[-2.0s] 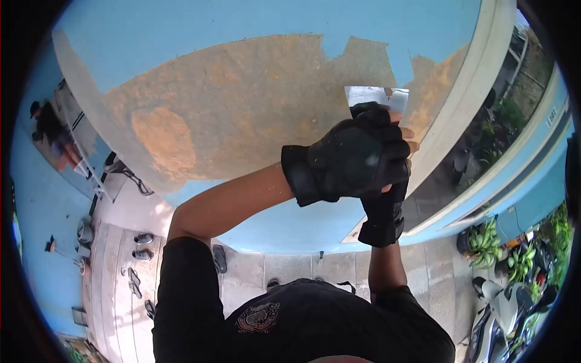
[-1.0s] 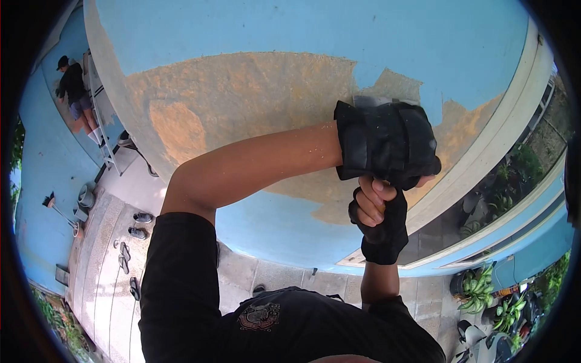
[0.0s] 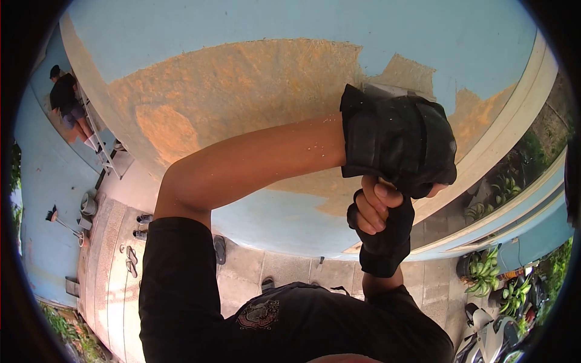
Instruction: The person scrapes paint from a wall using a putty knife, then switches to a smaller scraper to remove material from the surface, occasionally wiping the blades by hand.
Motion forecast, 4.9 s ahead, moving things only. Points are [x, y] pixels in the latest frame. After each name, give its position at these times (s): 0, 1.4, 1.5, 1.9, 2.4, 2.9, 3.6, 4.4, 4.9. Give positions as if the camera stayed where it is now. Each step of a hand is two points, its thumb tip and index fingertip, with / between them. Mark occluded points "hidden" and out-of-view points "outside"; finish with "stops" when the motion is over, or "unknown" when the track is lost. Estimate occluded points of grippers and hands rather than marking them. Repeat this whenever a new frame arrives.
putty knife with wooden handle: [388, 156] [385, 150] [387, 146] [387, 137] [389, 142] [383, 155] [404, 206] [251, 215] [279, 241]
left hand: [423, 186]/[427, 183] [429, 177]/[434, 172] [429, 169]/[438, 166] [430, 169]/[434, 167] [426, 177]/[433, 173] [422, 185]/[428, 180] [334, 234]/[336, 225] [313, 260]/[325, 254] [316, 269]/[324, 265]
right hand: [386, 180]/[388, 197] [382, 171]/[385, 188] [383, 170]/[385, 182] [383, 166]/[386, 181] [382, 171]/[383, 180] [379, 174]/[381, 191] [384, 231]/[389, 227] [243, 228]/[238, 221] [260, 233]/[252, 235]

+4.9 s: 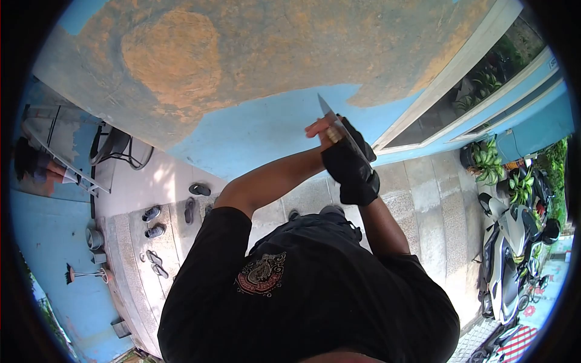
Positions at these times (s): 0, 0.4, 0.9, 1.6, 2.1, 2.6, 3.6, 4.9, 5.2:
putty knife with wooden handle: [340, 132] [349, 137] [364, 160] [381, 143] [377, 142] [343, 151] [349, 150] [337, 132] [359, 122]
left hand: [367, 164]/[372, 158] [376, 159]/[377, 156] [369, 162]/[369, 160] [366, 161]/[363, 160] [361, 168]/[357, 169] [418, 162]/[417, 156] [472, 214]/[475, 201] [444, 198]/[451, 177] [406, 177]/[415, 170]
right hand: [315, 132]/[308, 137] [321, 150]/[318, 150] [342, 195]/[341, 198] [369, 153]/[368, 153] [372, 152]/[371, 150] [352, 164]/[354, 168] [365, 150]/[365, 153] [351, 131]/[357, 129] [371, 135]/[364, 134]

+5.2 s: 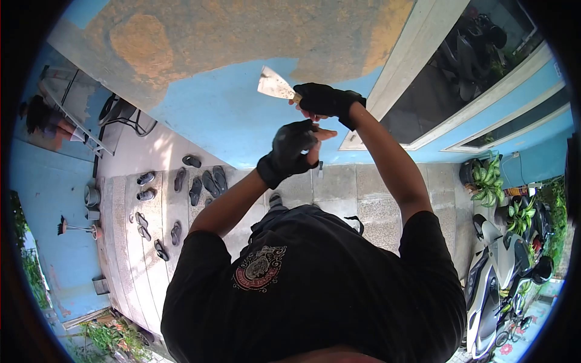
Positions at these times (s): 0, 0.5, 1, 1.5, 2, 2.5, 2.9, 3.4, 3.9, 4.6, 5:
putty knife with wooden handle: [289, 93] [316, 72] [299, 73] [332, 39] outside outside outside outside outside outside outside
left hand: [319, 145]/[331, 140] [218, 69]/[250, 52] [187, 44]/[248, 24] [256, 9]/[277, 3] outside outside outside outside outside stops
right hand: [299, 105]/[296, 106] [308, 91]/[300, 84] [289, 89]/[289, 77] [323, 52]/[321, 48] outside/[329, 9] outside outside/[337, 0] outside/[329, 0] outside outside/[330, 3] outside

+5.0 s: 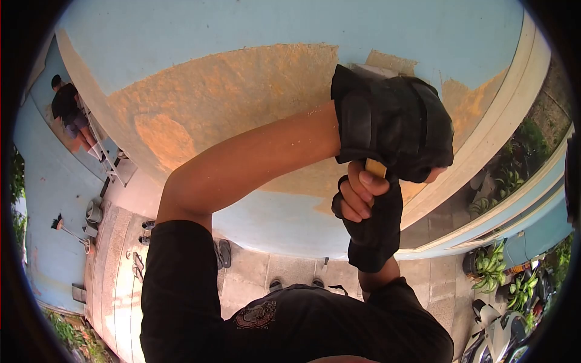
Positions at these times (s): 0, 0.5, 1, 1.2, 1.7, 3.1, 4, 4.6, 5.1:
putty knife with wooden handle: [378, 143] [381, 140] [375, 153] [376, 151] [383, 141] [384, 141] [379, 149] [368, 179] [354, 163]
left hand: [418, 174]/[420, 171] [419, 174]/[423, 172] [420, 178]/[424, 174] [419, 179]/[422, 175] [420, 175]/[423, 172] [421, 168]/[425, 164] [420, 181]/[422, 175] [399, 214]/[400, 200] [243, 215]/[274, 186]
right hand: [370, 175]/[371, 185] [372, 172]/[373, 184] [366, 182]/[372, 193] [368, 178]/[373, 190] [373, 175]/[374, 187] [375, 171]/[378, 189] [370, 178]/[372, 192] [369, 209]/[363, 201] [347, 193]/[379, 153]

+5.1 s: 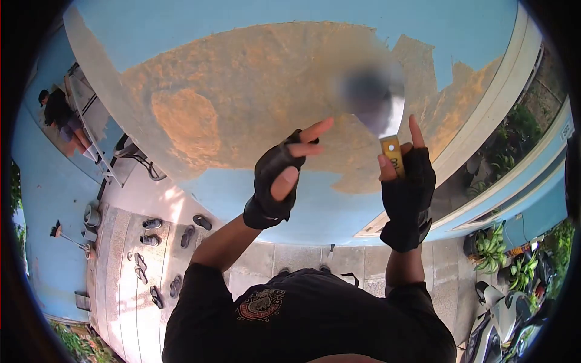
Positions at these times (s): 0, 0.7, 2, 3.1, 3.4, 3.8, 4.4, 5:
putty knife with wooden handle: [387, 129] [348, 173] [382, 183] [412, 166] [379, 152] [369, 128] [371, 113] [365, 125]
left hand: [294, 175]/[320, 148] [237, 149]/[288, 134] [348, 204]/[349, 182] [373, 199]/[378, 191] [390, 196]/[405, 178] [400, 146]/[399, 135] [397, 128]/[387, 119] [386, 145]/[391, 132]
right hand: [381, 156]/[408, 119] [334, 195]/[350, 180] [375, 205]/[372, 177] [411, 186]/[404, 178] [386, 176]/[377, 164] [383, 156]/[369, 160] [374, 130]/[377, 141] [368, 149]/[363, 152]

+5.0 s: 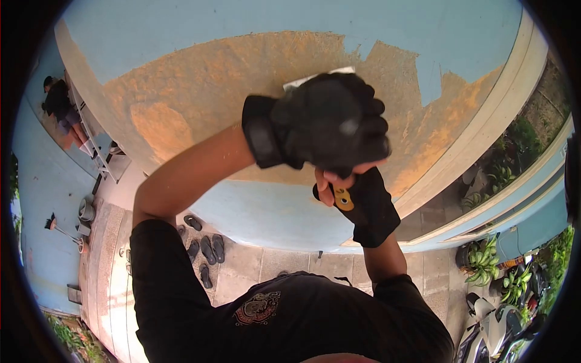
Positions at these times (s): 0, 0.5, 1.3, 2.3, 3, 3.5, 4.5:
putty knife with wooden handle: [332, 145] [330, 190] [328, 239] [409, 245] [420, 184] [427, 170] [432, 172]
left hand: [356, 167]/[362, 152] [323, 227]/[321, 205] [322, 267]/[326, 252] [373, 287]/[386, 286] [445, 222]/[453, 214] [452, 186]/[446, 172] [454, 188]/[462, 182]
right hand: [333, 172]/[328, 174] [320, 220]/[317, 190] [343, 283]/[330, 229] [414, 253]/[396, 239] [424, 211]/[410, 205] [432, 193]/[422, 202] [430, 187]/[429, 203]

